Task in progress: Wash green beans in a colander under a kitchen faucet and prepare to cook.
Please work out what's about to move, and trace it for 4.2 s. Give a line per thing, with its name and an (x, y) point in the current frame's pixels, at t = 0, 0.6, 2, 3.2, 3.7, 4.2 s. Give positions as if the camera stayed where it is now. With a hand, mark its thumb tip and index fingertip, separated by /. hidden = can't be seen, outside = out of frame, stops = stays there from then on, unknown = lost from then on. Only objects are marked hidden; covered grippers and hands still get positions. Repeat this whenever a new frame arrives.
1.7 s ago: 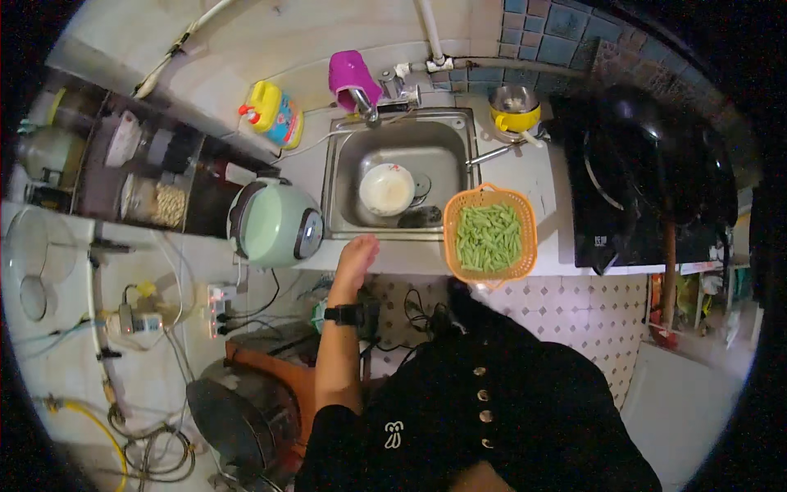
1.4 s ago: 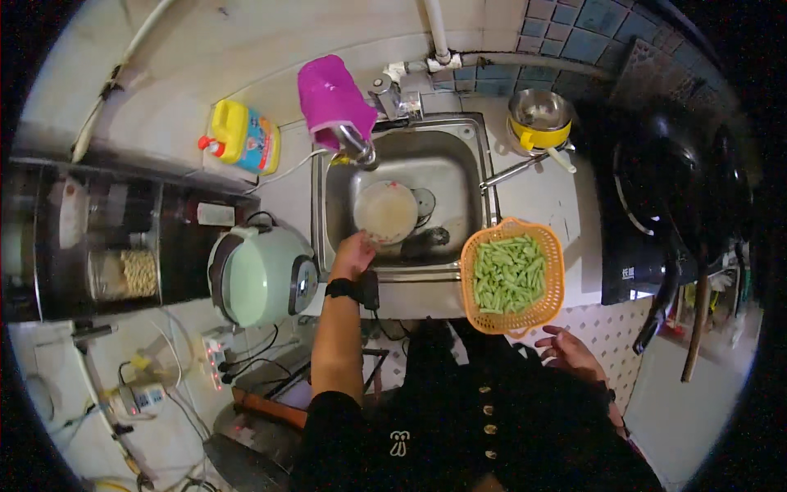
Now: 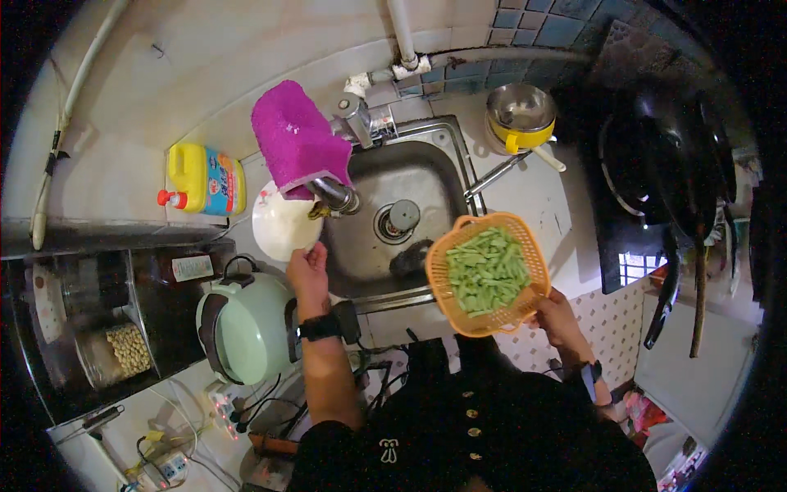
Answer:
white bowl: (285, 221) (266, 222) (261, 228) stops
orange colander of green beans: (488, 273) (382, 239) (374, 245) stops
chrome faucet spout draped with purple cloth: (320, 183) (320, 183) (320, 183) (340, 167) stops
left hand: (303, 250)/(306, 243) (292, 240)/(294, 235) (328, 402)/(330, 391) (333, 423)/(332, 411) (335, 425)/(334, 414) (324, 431)/(323, 419)
right hand: (533, 296)/(527, 289) (409, 253)/(411, 250) (372, 194)/(370, 159) (369, 203)/(371, 179) (374, 201)/(380, 171) (370, 203)/(386, 172)

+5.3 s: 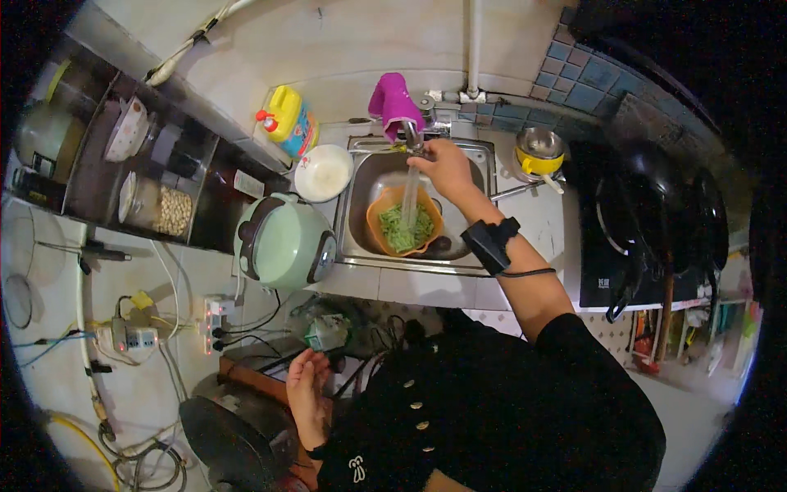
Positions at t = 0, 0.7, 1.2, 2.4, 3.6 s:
left hand: (309, 361)/(311, 351) (317, 356)/(319, 344) (317, 359)/(319, 348) (313, 370)/(315, 359) (325, 376)/(327, 368)
right hand: (412, 163)/(423, 151) (416, 162)/(422, 148) (409, 167)/(415, 155) (416, 165)/(430, 150) (457, 245)/(463, 242)

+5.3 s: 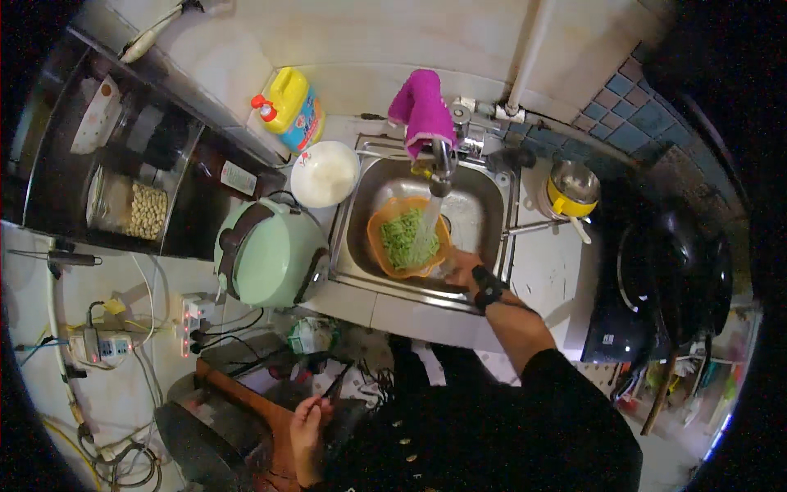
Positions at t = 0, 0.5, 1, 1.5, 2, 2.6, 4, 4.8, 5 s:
orange colander of green beans: (408, 237) (429, 234) (438, 238) (426, 232) (436, 228) (436, 224) (453, 228) (464, 214) (466, 207)
left hand: (323, 399)/(325, 388) (314, 399)/(317, 387) (359, 325)/(357, 309) (404, 270)/(406, 252) (416, 278)/(412, 244) (415, 276)/(404, 240) (431, 266)/(428, 236) (427, 252)/(431, 221) (426, 242)/(434, 218)
right hand: (466, 261)/(462, 251) (467, 261)/(463, 260) (467, 263)/(458, 251) (474, 249)/(470, 244) (424, 255)/(429, 238) (488, 140)/(492, 129) (445, 233)/(456, 207) (451, 237)/(456, 209) (456, 221)/(461, 196)

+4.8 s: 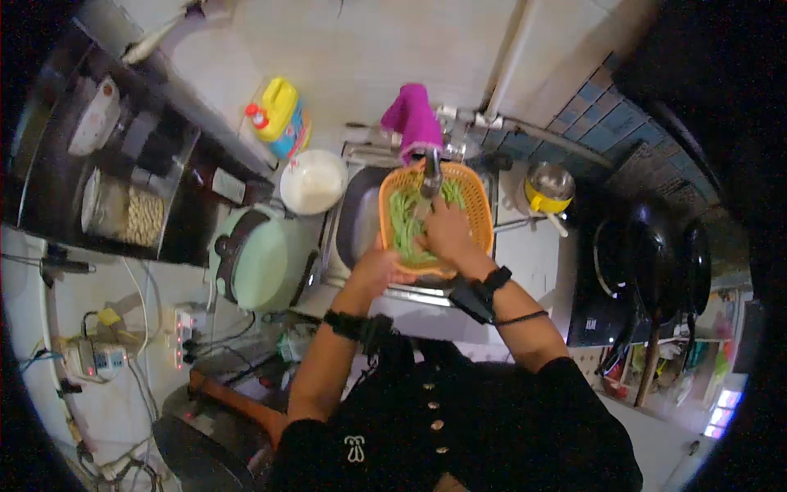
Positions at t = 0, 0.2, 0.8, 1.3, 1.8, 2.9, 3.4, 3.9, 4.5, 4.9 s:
orange colander of green beans: (434, 219) (435, 212) (443, 223) (413, 236) (417, 227) (417, 231) (427, 237) (417, 229) (415, 223) (431, 228)
left hand: (404, 256)/(404, 228) (403, 246)/(407, 225) (400, 259)/(403, 229) (372, 268)/(361, 240) (271, 316)/(248, 249) (410, 323)/(410, 285) (376, 273)/(376, 264) (380, 261)/(383, 244) (381, 254)/(384, 234) (395, 267)/(403, 255)
right hand: (424, 241)/(426, 215) (427, 226)/(430, 202) (434, 253)/(425, 219) (457, 240)/(449, 239) (460, 244)/(453, 237) (456, 252)/(445, 235) (463, 269)/(459, 248) (577, 240)/(563, 224) (554, 241)/(549, 226) (408, 249)/(426, 217)

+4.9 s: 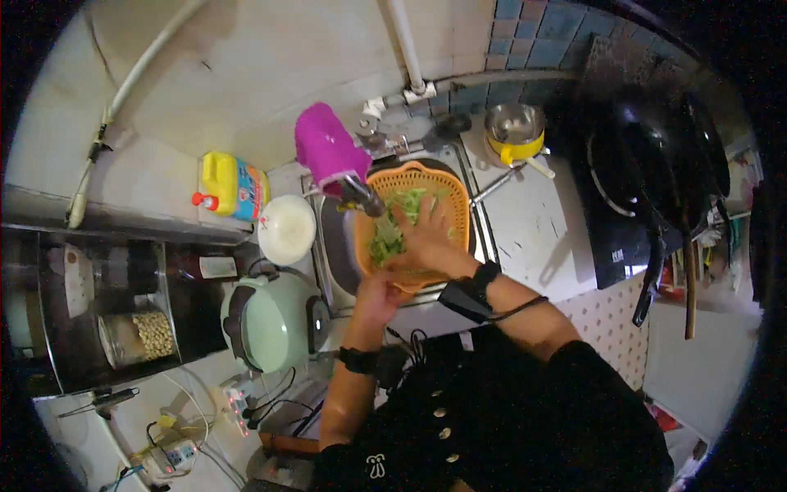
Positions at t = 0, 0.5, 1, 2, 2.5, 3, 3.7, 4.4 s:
left hand: (390, 278)/(395, 263) (399, 271)/(397, 246) (394, 265)/(391, 240) (386, 272)/(388, 254) (384, 280)/(383, 253) (391, 274)/(395, 251) (400, 274)/(407, 252) (394, 279)/(400, 258)
right hand: (395, 256)/(400, 218) (415, 247)/(408, 227) (400, 259)/(388, 239) (401, 278)/(383, 251) (417, 245)/(402, 209) (421, 263)/(399, 224) (406, 246)/(398, 230) (404, 232)/(394, 206)

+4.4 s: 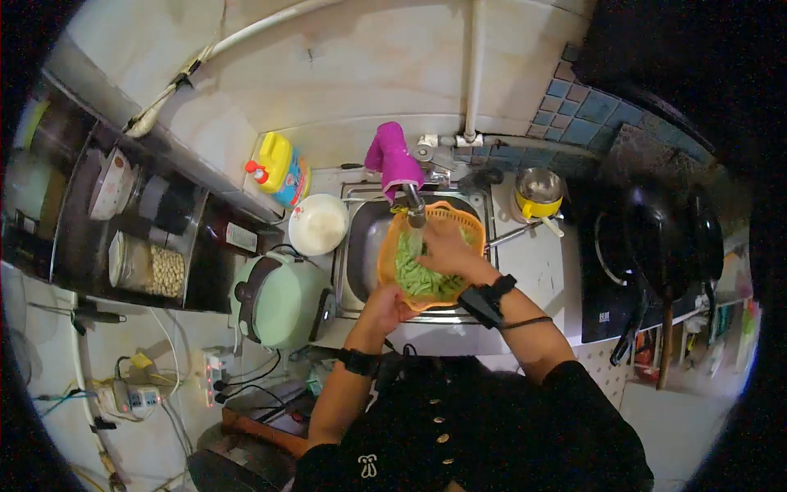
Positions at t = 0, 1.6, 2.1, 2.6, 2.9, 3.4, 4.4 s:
orange colander of green beans: (430, 256) (406, 266) (420, 265) (416, 274) (437, 311) (518, 308) (519, 304)
black stove knob: hidden hidden hidden (657, 297) (644, 289) (643, 283) hidden
left hand: (406, 293)/(414, 277) (371, 299)/(376, 292) (387, 297)/(378, 296) (385, 314)/(388, 307) (400, 347)/(404, 338) (476, 350)/(475, 344) (505, 330)/(500, 313)
right hand: (423, 256)/(420, 230) (454, 232)/(453, 206) (554, 381)/(554, 369) (653, 317)/(657, 315) (643, 286)/(645, 289) (645, 286)/(643, 286) (652, 280)/(652, 277)

